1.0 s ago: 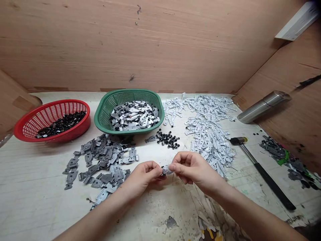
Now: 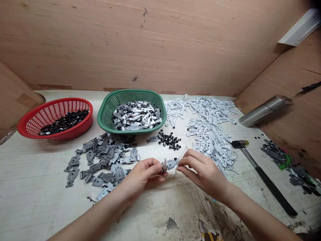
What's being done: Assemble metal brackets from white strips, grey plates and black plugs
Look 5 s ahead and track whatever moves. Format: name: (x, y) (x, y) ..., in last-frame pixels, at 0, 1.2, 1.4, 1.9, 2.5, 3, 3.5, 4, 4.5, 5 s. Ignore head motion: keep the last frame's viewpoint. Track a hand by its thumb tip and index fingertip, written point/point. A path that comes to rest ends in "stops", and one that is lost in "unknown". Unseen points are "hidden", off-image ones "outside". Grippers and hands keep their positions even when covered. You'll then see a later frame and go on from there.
grey plate with black plugs: (171, 165) (170, 167) (170, 167) (170, 169) (172, 174) (171, 174) (172, 172) (172, 173) (168, 169) (168, 172)
white strip: (165, 165) (172, 164) (172, 164) (172, 167) (176, 174) (175, 173) (174, 172) (174, 172) (170, 168) (170, 171)
left hand: (164, 164)/(162, 170) (166, 165)/(162, 171) (165, 165)/(161, 171) (166, 165)/(162, 171) (170, 172)/(163, 176) (169, 171)/(163, 176) (167, 170)/(163, 176) (168, 171)/(164, 176) (166, 173)/(162, 166) (169, 181)/(164, 171)
right hand: (181, 166)/(180, 168) (190, 163)/(179, 165) (190, 162)/(181, 164) (180, 164)/(183, 161) (176, 165)/(181, 171) (181, 168)/(187, 172) (181, 169)/(188, 175) (181, 167)/(185, 170) (178, 166)/(180, 172) (179, 168)/(180, 174)

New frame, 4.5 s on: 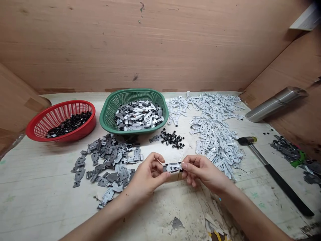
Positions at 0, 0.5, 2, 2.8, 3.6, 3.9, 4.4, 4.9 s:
grey plate with black plugs: (172, 168) (172, 172) (173, 169) (175, 170) (174, 169) (174, 170) (168, 175) (170, 177)
white strip: (174, 167) (174, 170) (176, 167) (177, 169) (176, 168) (176, 169) (169, 173) (173, 177)
left hand: (170, 173)/(165, 165) (173, 180)/(168, 170) (169, 167)/(165, 174) (171, 168)/(167, 176) (171, 168)/(167, 174) (171, 167)/(167, 175) (176, 174)/(174, 177) (175, 172)/(174, 181)
right hand: (181, 166)/(184, 171) (183, 167)/(184, 173) (182, 165)/(188, 167) (182, 165)/(188, 171) (184, 166)/(191, 171) (184, 168)/(184, 171) (178, 174)/(181, 177) (187, 183)/(182, 175)

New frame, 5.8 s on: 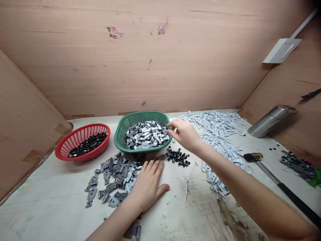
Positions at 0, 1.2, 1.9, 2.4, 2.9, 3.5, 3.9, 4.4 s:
grey plate: (160, 158) (171, 193) (182, 194) (181, 192) (181, 188) (180, 192) stops
black plug axle: hidden (177, 179) (177, 179) (177, 179) (177, 179) (182, 182) (187, 185) (187, 190)
left hand: (169, 185)/(166, 163) (163, 189)/(164, 190) (181, 190)/(176, 198) (179, 189)/(174, 198) (176, 184)/(170, 194) (175, 187)/(171, 195) stops
right hand: (168, 130)/(168, 127) (194, 148)/(194, 146) (187, 193)/(182, 196) (186, 192)/(183, 191) (205, 171)/(202, 170) (184, 176)/(183, 180) (193, 190)/(190, 191) (193, 196)/(190, 198)

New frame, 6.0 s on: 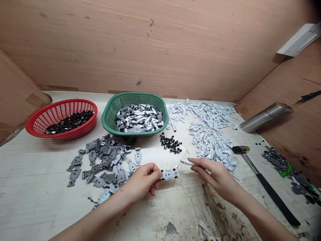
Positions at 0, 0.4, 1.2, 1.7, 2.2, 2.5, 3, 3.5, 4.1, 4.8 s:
grey plate: (169, 174) (169, 175) (170, 176) (171, 177) (167, 180) (165, 180) (167, 179) (167, 155) hidden hidden
white strip: (187, 163) (182, 169) (173, 174) (173, 176) (169, 178) (167, 178) (169, 178) (169, 155) hidden hidden
black plug axle: (175, 173) (176, 173) (178, 174) (179, 175) (176, 179) (175, 180) (176, 179) (175, 157) hidden hidden
left hand: (164, 170)/(158, 178) (166, 170)/(160, 179) (168, 172)/(161, 180) (166, 174)/(162, 181) (174, 178)/(170, 181) (173, 177)/(169, 182) (171, 177)/(168, 184) (162, 169)/(162, 155) (154, 167)/(162, 167) (157, 166)/(165, 165)
right hand: (195, 167)/(188, 163) (189, 167)/(193, 173) (180, 172)/(186, 178) (181, 175)/(183, 175) (176, 177)/(180, 182) (174, 179)/(177, 184) (176, 180)/(179, 185) (175, 158)/(175, 163) (180, 135)/(178, 136) (180, 157)/(180, 160)

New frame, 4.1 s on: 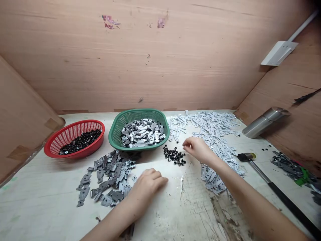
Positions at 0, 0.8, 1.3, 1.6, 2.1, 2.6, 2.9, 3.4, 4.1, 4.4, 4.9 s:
grey plate: hidden hidden (171, 189) (170, 188) (174, 186) (172, 182) (173, 183) (175, 187) (174, 183) stops
white strip: hidden hidden hidden hidden hidden hidden hidden hidden hidden (188, 152) (191, 187)
black plug axle: hidden (184, 169) (171, 187) (169, 187) (169, 187) (166, 184) (167, 184) (169, 187) (168, 185) stops
black plug axle: hidden hidden hidden hidden hidden hidden (177, 150) (181, 184) (180, 182) stops
left hand: (159, 182)/(167, 181) (162, 180)/(171, 178) (173, 184)/(167, 185) (172, 184)/(168, 182) (170, 183)/(166, 182) (167, 178)/(163, 186) (168, 180)/(164, 187) (170, 184)/(166, 191) (169, 180)/(165, 189) stops
right hand: (183, 146)/(181, 147) (185, 169)/(185, 172) (178, 188)/(173, 190) (176, 189)/(171, 192) (179, 180)/(180, 179) (160, 139)/(161, 136) (178, 152)/(178, 154) (186, 186)/(185, 189) (195, 141)/(194, 143) (190, 153)/(188, 156) (204, 190)/(194, 189)

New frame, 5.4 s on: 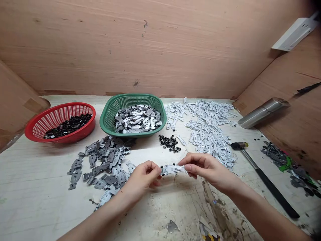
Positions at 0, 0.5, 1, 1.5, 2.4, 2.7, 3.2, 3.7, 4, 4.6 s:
grey plate: (168, 170) (168, 172) (169, 172) (164, 174) (164, 173) (163, 179) (166, 180) (165, 181) (166, 181) (164, 176)
white strip: (176, 169) (170, 170) (171, 170) (166, 173) (166, 172) (166, 178) (170, 180) (168, 180) (170, 181) (170, 177)
black plug axle: (175, 167) (175, 169) (176, 169) (170, 172) (171, 173) (173, 181) (175, 183) (173, 183) (174, 184) (172, 179)
left hand: (165, 167)/(160, 174) (165, 168)/(160, 174) (166, 167)/(161, 174) (169, 171)/(164, 172) (171, 172)/(168, 175) (174, 177)/(172, 182) (174, 179)/(171, 187) (173, 180)/(172, 184) (173, 178)/(171, 186) (170, 171)/(167, 182)
right hand: (186, 167)/(180, 166) (177, 165)/(176, 165) (177, 166)/(179, 172) (171, 170)/(174, 177) (173, 173)/(174, 178) (173, 172)/(172, 175) (174, 174)/(173, 180) (176, 176)/(171, 179) (177, 177)/(173, 181) (180, 178)/(175, 176)

